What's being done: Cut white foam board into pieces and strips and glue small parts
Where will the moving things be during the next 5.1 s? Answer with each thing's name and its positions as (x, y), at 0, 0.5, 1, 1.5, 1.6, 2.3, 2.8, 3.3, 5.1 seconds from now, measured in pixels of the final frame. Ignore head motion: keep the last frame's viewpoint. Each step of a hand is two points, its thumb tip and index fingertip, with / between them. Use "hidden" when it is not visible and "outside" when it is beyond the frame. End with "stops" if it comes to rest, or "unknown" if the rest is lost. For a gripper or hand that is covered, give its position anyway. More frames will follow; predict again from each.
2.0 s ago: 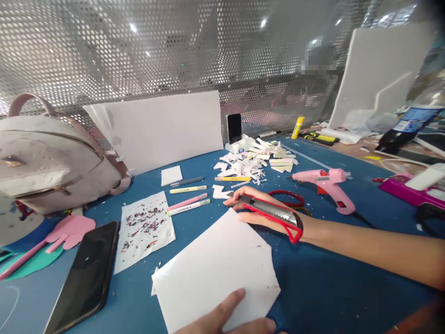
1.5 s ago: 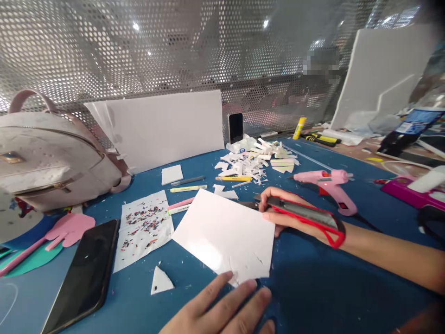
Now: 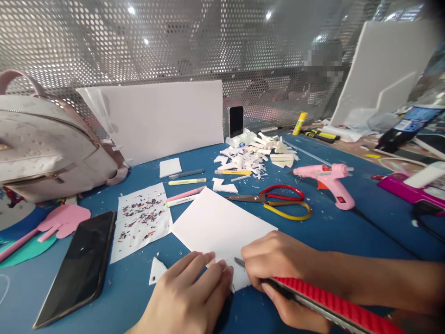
red utility knife: (323, 304) (367, 264) (345, 268) (326, 271) (331, 247) (273, 207) (256, 185) (261, 193) (356, 295)
white foam board sheet: (219, 232) (223, 236) (221, 233) (220, 232) (224, 217) (234, 213) (240, 255) hidden hidden
left hand: (227, 281)/(233, 271) (231, 281)/(233, 272) (224, 287)/(231, 277) (221, 277)/(225, 252) (215, 267)/(208, 218) (210, 261)/(220, 231) outside unknown
right hand: (276, 294)/(269, 296) (284, 265)/(292, 274) unknown

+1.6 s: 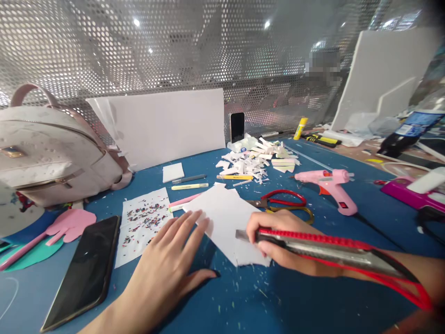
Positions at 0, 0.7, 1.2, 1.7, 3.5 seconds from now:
red utility knife: (330, 253) (274, 213) (257, 191) (261, 200) (357, 302)
white foam board sheet: (226, 223) (236, 219) (242, 261) hidden hidden
left hand: (217, 273)/(211, 223) (212, 266)/(222, 236) outside unknown
right hand: (261, 251)/(256, 249) (253, 212)/(254, 199) (228, 201)/(227, 193) (214, 231)/(222, 226) (294, 285)/(304, 288)

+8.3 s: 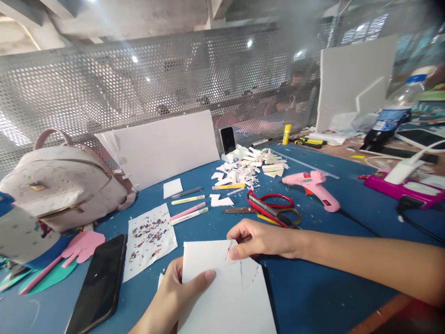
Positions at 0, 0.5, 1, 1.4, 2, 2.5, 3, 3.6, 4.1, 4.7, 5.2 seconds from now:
white foam board sheet: (226, 289) (225, 291) (226, 291) (226, 292) (228, 292) (226, 294) (224, 287) (185, 171) (185, 157) stops
small jagged white foam cutout: hidden hidden hidden hidden hidden (246, 248) (242, 222) (242, 234) (242, 230) (246, 214) (247, 215)
left hand: (216, 268)/(221, 260) (216, 267)/(222, 257) (216, 266)/(223, 258) (216, 268)/(225, 259) (219, 266)/(224, 255) (214, 266)/(221, 255) (209, 249)/(214, 250) (165, 152)/(165, 149) (176, 143)/(168, 135) (227, 246)/(228, 248) (233, 247)/(235, 250)
right hand: (231, 263)/(238, 260) (232, 261)/(234, 261) (229, 257)/(235, 256) (232, 256)/(233, 259) (231, 265)/(226, 262) (231, 244)/(241, 244) (231, 205)/(235, 219) (237, 230)/(235, 224) (240, 226)/(237, 219) (248, 212)/(243, 201) (249, 214)/(244, 204)

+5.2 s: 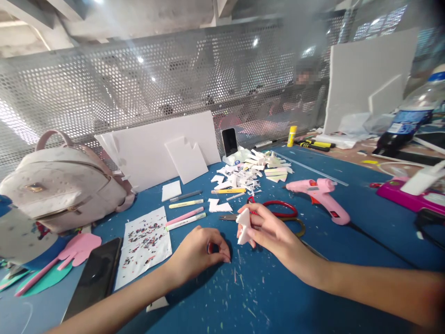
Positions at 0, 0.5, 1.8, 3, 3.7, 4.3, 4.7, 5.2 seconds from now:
small jagged white foam cutout: (244, 226) (243, 228) (235, 236) (217, 241) (213, 257) (216, 259) (219, 260) (216, 258)
left hand: (230, 258)/(231, 262) (218, 263)/(222, 267) (234, 176)/(243, 168) (219, 247)/(214, 244) (217, 261)/(208, 263) (220, 265)/(208, 265) (222, 271)/(209, 268) (221, 268)/(207, 264)
right hand: (246, 226)/(241, 213) (244, 228)/(240, 216) (238, 240)/(236, 229) (219, 242)/(222, 243) (220, 248)/(227, 250) (219, 262)/(227, 264) (223, 267)/(232, 266) (221, 260)/(232, 259)

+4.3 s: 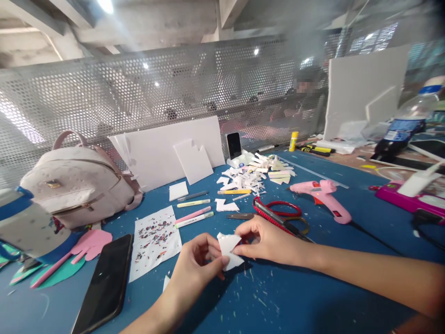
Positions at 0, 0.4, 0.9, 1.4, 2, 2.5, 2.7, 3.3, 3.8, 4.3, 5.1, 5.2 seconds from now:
small jagged white foam cutout: (229, 250) (232, 252) (230, 249) (232, 251) (226, 244) (224, 243) (219, 238) (225, 245) (226, 247) (227, 247) (223, 244) (223, 239)
left hand: (235, 255)/(222, 256) (236, 261)/(223, 259) (236, 257)/(222, 255) (235, 257)/(224, 255) (230, 253)/(219, 249) (229, 250)/(217, 246) (226, 242)/(215, 243) (233, 249)/(220, 249) (233, 247)/(224, 250) (233, 249)/(224, 249) (227, 246)/(220, 244) (225, 242)/(217, 240)
right hand: (233, 253)/(240, 256) (236, 258)/(244, 258) (234, 252)/(244, 251) (238, 258)/(251, 256) (237, 252)/(242, 253) (235, 243)/(241, 245) (238, 242)/(238, 246) (236, 254)/(235, 255) (234, 254)/(236, 254) (234, 254)/(232, 256) (229, 238)/(231, 240) (233, 202)/(235, 204)

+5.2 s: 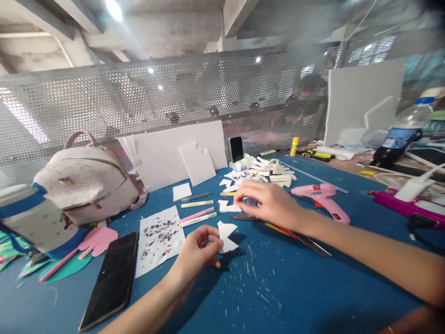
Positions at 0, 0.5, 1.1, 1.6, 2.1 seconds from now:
red utility knife: (293, 235) (293, 235) (293, 235) (293, 235) (290, 217)
small jagged white foam cutout: (227, 237) (224, 232) (222, 228) (224, 231) (233, 257)
left hand: (230, 239)/(222, 238) (222, 233)/(222, 233) (220, 227)/(221, 227) (222, 231)/(221, 228) (228, 255)/(230, 240)
right hand: (237, 202)/(239, 204) (229, 200)/(225, 202) (220, 216)/(221, 219) (236, 175)/(235, 169) (277, 211)/(266, 223)

